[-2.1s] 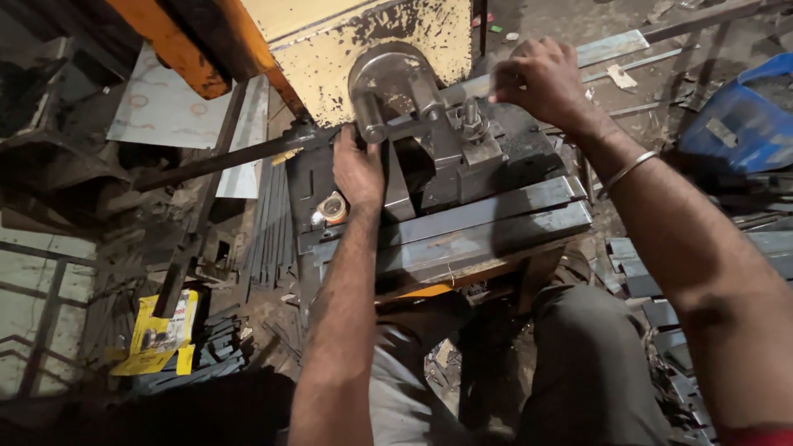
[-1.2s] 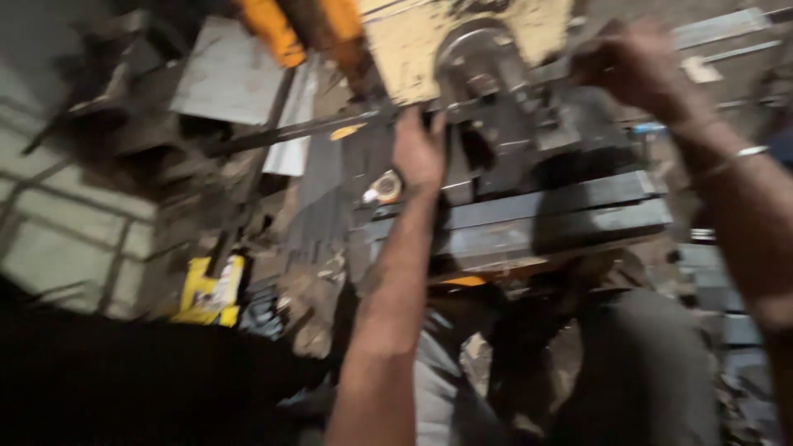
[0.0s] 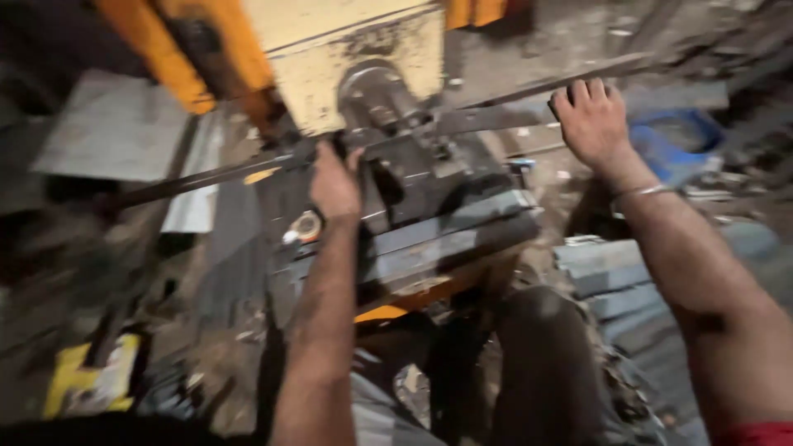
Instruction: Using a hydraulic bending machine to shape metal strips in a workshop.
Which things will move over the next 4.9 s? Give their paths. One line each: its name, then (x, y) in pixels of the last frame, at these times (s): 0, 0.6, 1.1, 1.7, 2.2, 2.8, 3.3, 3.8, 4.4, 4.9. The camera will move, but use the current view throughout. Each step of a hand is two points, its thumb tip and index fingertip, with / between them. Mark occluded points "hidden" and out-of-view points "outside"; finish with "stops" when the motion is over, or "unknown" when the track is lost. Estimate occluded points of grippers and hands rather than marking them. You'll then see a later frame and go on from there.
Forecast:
flat grey metal strip: (582, 109) (665, 190) (656, 86) (536, 84) (493, 87) (459, 94) stops
left hand: (359, 149)/(327, 146) (356, 151)/(323, 149) (366, 146)/(336, 142) (373, 140)/(330, 144) (377, 143)/(330, 151) (366, 140)/(328, 147) (355, 143)/(337, 128) (351, 146)/(339, 136) stops
right hand: (559, 112)/(560, 104) (672, 186)/(676, 169) (680, 75)/(665, 79) (531, 77)/(531, 85) (489, 76)/(496, 93) (453, 90)/(458, 105) (474, 103)/(480, 71) (462, 104)/(466, 88) stops

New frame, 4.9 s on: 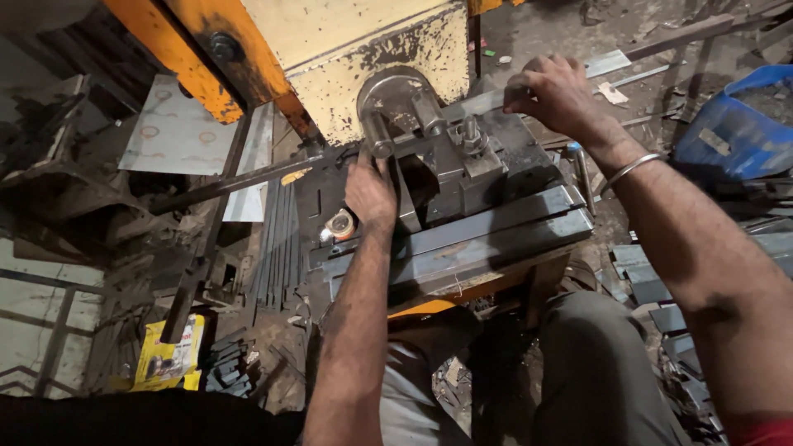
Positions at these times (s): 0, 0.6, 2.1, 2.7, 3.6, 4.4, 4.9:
flat grey metal strip: (501, 99) (501, 98) (501, 101) (493, 106) (499, 110) (497, 111) (493, 126)
left hand: (382, 152)/(368, 142) (381, 154)/(370, 143) (376, 158)/(367, 153) (377, 153)/(363, 142) (374, 158)/(364, 147) (386, 151)/(369, 144) (393, 165)/(375, 160)
right hand: (505, 113)/(509, 96) (505, 114)/(507, 94) (504, 117)/(510, 96) (502, 118)/(505, 104) (506, 123)/(513, 93) (496, 129)/(504, 98) (494, 135)/(486, 111)

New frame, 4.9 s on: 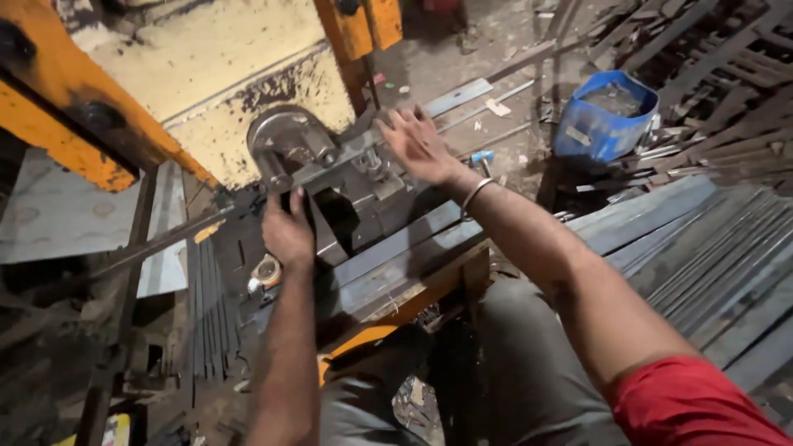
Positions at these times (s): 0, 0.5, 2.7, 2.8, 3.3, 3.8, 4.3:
flat grey metal strip: (396, 245) (396, 245) (396, 245) (396, 245) (396, 245) (396, 245) (360, 256)
left hand: (299, 189)/(279, 187) (306, 194)/(265, 184) (257, 309)/(216, 304) (260, 338)/(221, 329) (241, 407)/(210, 402) (315, 317)/(282, 293) (322, 316)/(290, 295)
right hand: (389, 143)/(377, 121) (399, 126)/(400, 114) (681, 300)/(698, 286) (617, 267)/(630, 253) (367, 298)/(361, 253) stops

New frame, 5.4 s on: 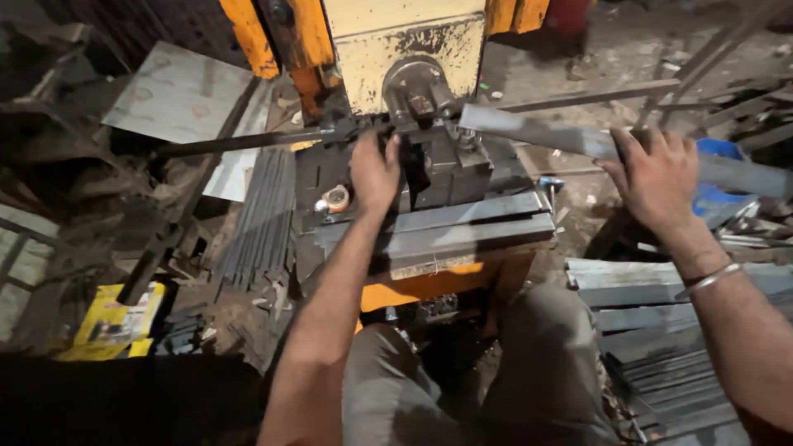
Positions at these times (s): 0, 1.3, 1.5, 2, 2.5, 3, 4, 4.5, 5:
flat grey metal strip: (632, 151) (531, 120) (518, 113) (490, 111) (481, 115) (479, 116) (478, 112) (477, 115) (472, 120)
left hand: (395, 142)/(381, 133) (370, 151)/(360, 148) (370, 151)/(361, 149) (371, 149)/(356, 140) (381, 152)/(371, 140) stops
right hand: (597, 165)/(614, 134) (519, 134)/(518, 113) (496, 127)/(499, 120) (477, 126)/(479, 118) (477, 128)/(477, 117) (476, 130)/(478, 117) (478, 127)/(479, 117) (481, 128)/(484, 113) (476, 131)/(476, 113)

